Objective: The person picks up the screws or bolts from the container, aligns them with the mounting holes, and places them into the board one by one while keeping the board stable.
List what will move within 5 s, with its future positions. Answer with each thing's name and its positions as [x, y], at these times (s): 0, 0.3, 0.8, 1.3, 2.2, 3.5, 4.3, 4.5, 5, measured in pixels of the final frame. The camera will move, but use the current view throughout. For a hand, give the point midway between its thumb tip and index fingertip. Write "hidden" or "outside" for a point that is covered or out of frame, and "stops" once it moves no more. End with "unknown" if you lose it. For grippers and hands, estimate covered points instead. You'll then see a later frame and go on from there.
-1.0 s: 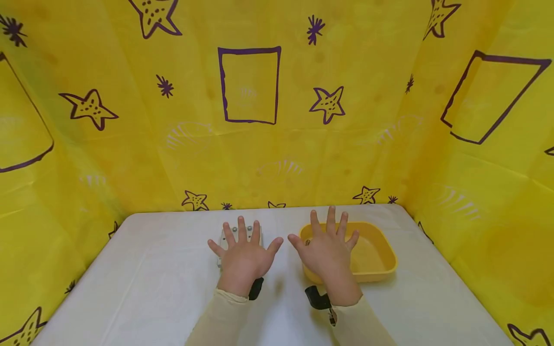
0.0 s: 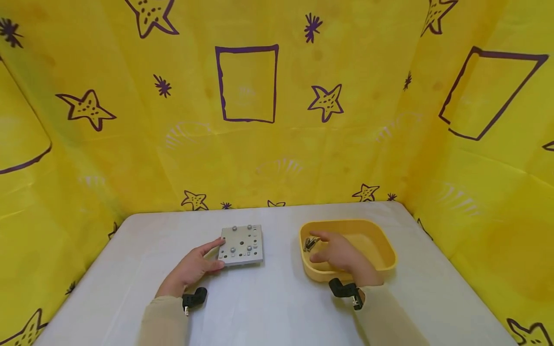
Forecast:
small silver screw: hidden hidden hidden hidden hidden [317, 233] [268, 218] [260, 223] [257, 227]
right hand: [307, 247] [305, 250] [306, 254] [306, 257] [304, 255] [314, 237] [265, 213] [255, 219] [252, 223]

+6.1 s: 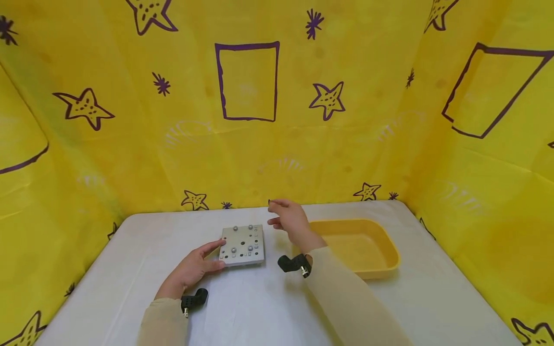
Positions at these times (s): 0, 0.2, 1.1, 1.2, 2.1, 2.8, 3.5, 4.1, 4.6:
black screw: hidden hidden hidden hidden [309, 243] [312, 240] [278, 217] [252, 232] [251, 233]
right hand: [266, 205] [292, 197] [308, 254] [308, 254] [309, 256] [310, 241] [274, 214] [248, 229] [247, 230]

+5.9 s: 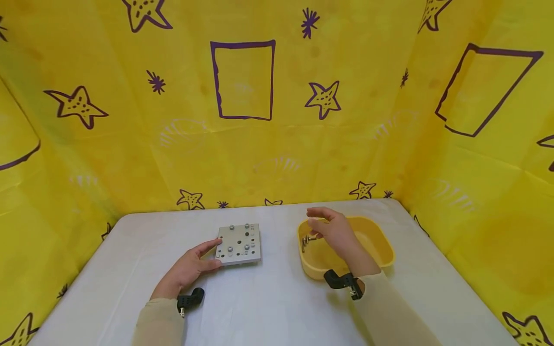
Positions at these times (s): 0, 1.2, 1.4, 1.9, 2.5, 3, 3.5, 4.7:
large silver bolt: hidden hidden hidden [307, 242] [312, 223] [285, 211] [251, 220] [238, 238]
right hand: [303, 218] [303, 250] [304, 250] [304, 248] [308, 226] [275, 215] [246, 219] [234, 238]

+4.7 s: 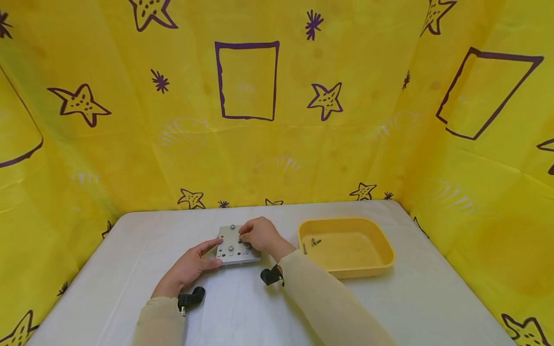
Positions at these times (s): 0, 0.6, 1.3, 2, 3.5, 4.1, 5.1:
silver screw: hidden hidden hidden hidden hidden [310, 245] [250, 223]
right hand: [235, 238] [237, 234] [307, 216] [307, 251] [307, 257] [306, 248] [242, 216]

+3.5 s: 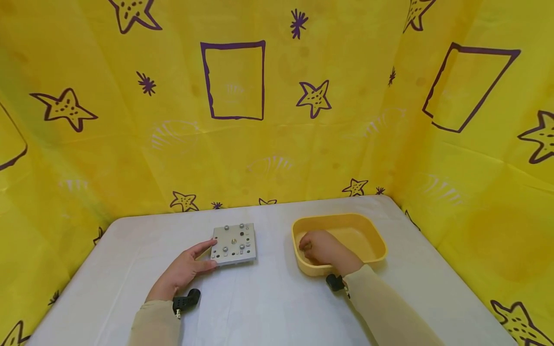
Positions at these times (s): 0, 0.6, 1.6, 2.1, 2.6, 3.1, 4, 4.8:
silver screw: hidden [303, 243] [243, 223] [220, 233] [218, 236] stops
right hand: [300, 255] [300, 245] [235, 217] [215, 227] [214, 230] [213, 232] [223, 215] [308, 232]

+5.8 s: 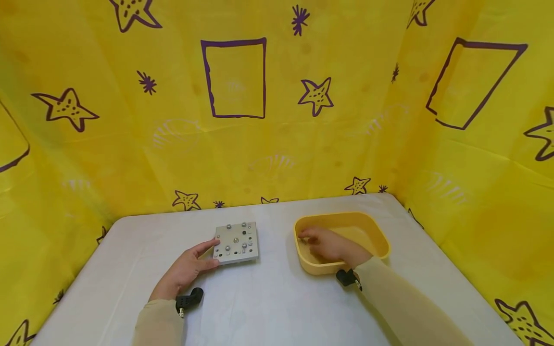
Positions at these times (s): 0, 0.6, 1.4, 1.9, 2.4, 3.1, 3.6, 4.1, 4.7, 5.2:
silver screw: hidden hidden [309, 242] [315, 225] [291, 211] [254, 224] [251, 232] [250, 235] stops
right hand: [302, 244] [305, 247] [305, 249] [309, 230] [286, 211] [250, 219] [246, 231] [245, 233] [249, 225] [305, 207]

